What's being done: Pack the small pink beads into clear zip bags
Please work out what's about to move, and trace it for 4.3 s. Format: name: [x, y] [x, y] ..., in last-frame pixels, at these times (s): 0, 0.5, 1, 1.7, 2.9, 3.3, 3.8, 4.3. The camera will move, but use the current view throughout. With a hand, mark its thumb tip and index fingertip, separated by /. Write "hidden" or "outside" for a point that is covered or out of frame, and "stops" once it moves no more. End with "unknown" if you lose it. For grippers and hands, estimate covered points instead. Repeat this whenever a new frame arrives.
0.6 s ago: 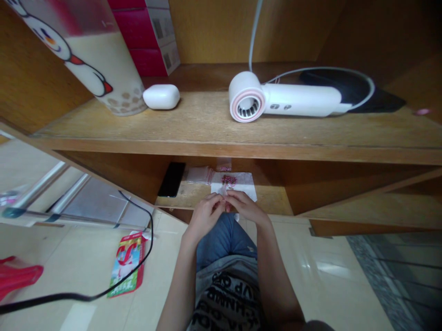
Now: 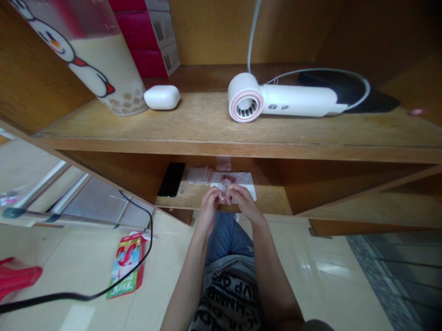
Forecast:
clear zip bag: [224, 193] [230, 192] [228, 193] [228, 187] [227, 186] [224, 185] [222, 184] [226, 181]
left hand: [219, 191]/[221, 200] [222, 196]/[224, 203] [220, 191]/[230, 194] [217, 185]/[219, 187] [214, 186]/[214, 184] [209, 187]/[211, 182] [221, 196]/[216, 184] [224, 187]/[220, 176]
right hand: [228, 189]/[230, 201] [239, 191]/[241, 198] [235, 193]/[239, 202] [236, 189]/[235, 189] [237, 183]/[231, 180] [238, 179]/[229, 179] [235, 180]/[229, 178] [236, 180]/[233, 186]

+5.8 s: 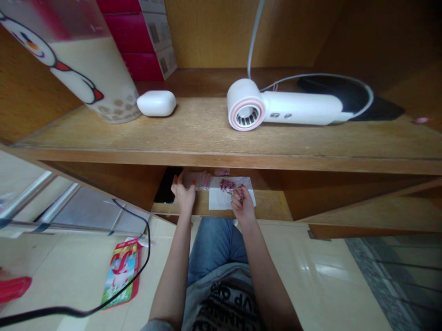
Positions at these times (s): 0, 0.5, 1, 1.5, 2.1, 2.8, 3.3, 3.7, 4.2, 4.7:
left hand: [193, 181]/[184, 172] [208, 193]/[205, 170] [210, 191]/[207, 169] [214, 192]/[214, 172] stops
right hand: [241, 186]/[242, 194] [243, 186]/[244, 195] [244, 185]/[245, 192] [244, 186]/[244, 193] [239, 169]/[236, 177] [227, 170]/[225, 176] [224, 171]/[224, 178] [221, 172]/[222, 181] [223, 171]/[223, 179] [231, 167]/[231, 170]

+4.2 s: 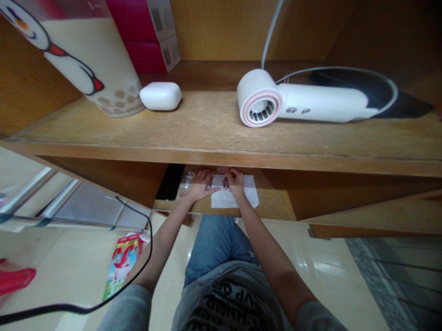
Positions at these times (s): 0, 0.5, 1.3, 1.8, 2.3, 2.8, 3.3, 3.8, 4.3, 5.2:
clear zip bag: [222, 170] [226, 170] [231, 170] [239, 177] [235, 187] [234, 197] [233, 203] [236, 197] [235, 196] [232, 190]
left hand: [219, 189]/[216, 173] [220, 189]/[216, 173] [218, 195]/[220, 169] [229, 187]/[230, 179] [232, 186]/[230, 190] [234, 191]/[227, 197] [237, 198]/[232, 204] [233, 192]/[229, 199] [229, 193]/[227, 199] [221, 191]/[220, 189]
right hand: [227, 169]/[226, 177] [234, 165]/[235, 168] [240, 165]/[238, 165] [251, 174]/[249, 174] [238, 188]/[237, 186] [231, 198]/[228, 200] [234, 201]/[233, 206] [242, 193]/[242, 200] [234, 197]/[235, 199] [241, 188]/[245, 185]

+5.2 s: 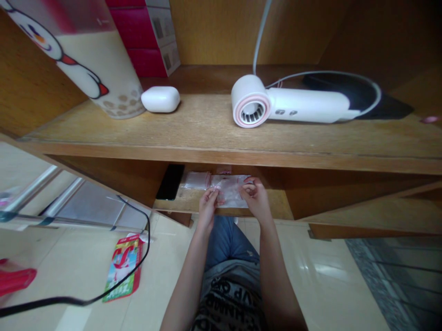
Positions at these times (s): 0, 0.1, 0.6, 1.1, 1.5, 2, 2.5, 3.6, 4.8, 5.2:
clear zip bag: [229, 189] [228, 190] [227, 192] [233, 183] [240, 179] [235, 181] [225, 185] [208, 185] [199, 179] [195, 180]
left hand: [219, 190]/[219, 189] [218, 189]/[217, 188] [212, 186]/[216, 184] [218, 189]/[218, 183] [221, 190]/[221, 183] [226, 192]/[227, 188] [224, 189]/[227, 196] [210, 184]/[208, 180] [203, 177]/[197, 166] [218, 191]/[214, 168]
right hand: [239, 187]/[243, 184] [240, 187]/[240, 186] [241, 184]/[234, 188] [244, 181]/[235, 179] [249, 180]/[240, 181] [245, 181]/[238, 184] [238, 183]/[232, 188] [233, 184]/[231, 192] [243, 182]/[242, 189] [245, 182]/[244, 189]

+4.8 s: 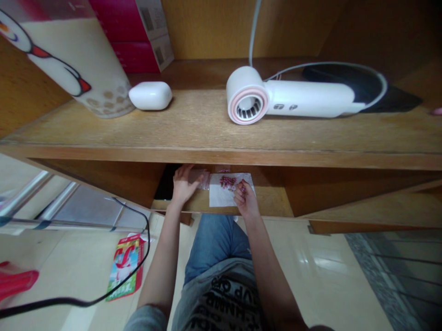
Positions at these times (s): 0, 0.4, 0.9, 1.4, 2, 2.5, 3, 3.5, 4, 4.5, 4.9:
left hand: [201, 176]/[195, 165] [217, 190]/[212, 167] [218, 188]/[211, 168] [220, 189]/[214, 172] [220, 189]/[214, 172] [219, 189]/[215, 171] [219, 189]/[214, 172] [219, 189]/[214, 172] [219, 189]/[213, 171] [219, 189]/[212, 173] [219, 190]/[212, 177]
right hand: [242, 181]/[241, 187] [244, 181]/[243, 188] [247, 178]/[246, 185] [235, 162]/[234, 168] [223, 163]/[222, 169] [220, 163]/[220, 170] [220, 162]/[218, 171] [222, 163]/[219, 172] [231, 161]/[221, 167] [224, 171]/[224, 169] [226, 167]/[226, 167]

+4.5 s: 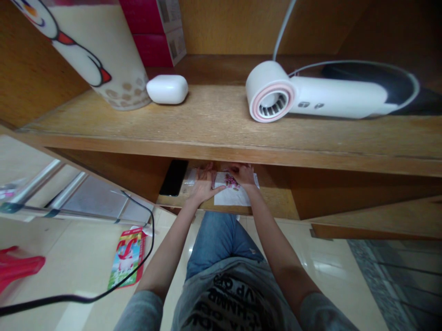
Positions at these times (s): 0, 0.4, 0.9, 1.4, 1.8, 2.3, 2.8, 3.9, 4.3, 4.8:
clear zip bag: [229, 167] [229, 167] [241, 170] [244, 179] [236, 180] [231, 183] [234, 188] [238, 192] stops
left hand: [225, 188]/[218, 172] [224, 188]/[217, 175] [219, 181]/[215, 172] [233, 182]/[233, 184] [230, 182]/[228, 183] [234, 188]/[232, 192] [233, 190]/[234, 193] [234, 193]/[235, 199] [235, 192]/[234, 198] [228, 192]/[227, 198]
right hand: [230, 170]/[230, 168] [232, 166]/[231, 166] [254, 170]/[254, 169] [255, 178]/[254, 178] [249, 182]/[249, 179] [235, 187]/[232, 186] [235, 190]/[232, 189] [236, 195]/[233, 197] [238, 192]/[238, 197] [244, 188]/[243, 188]

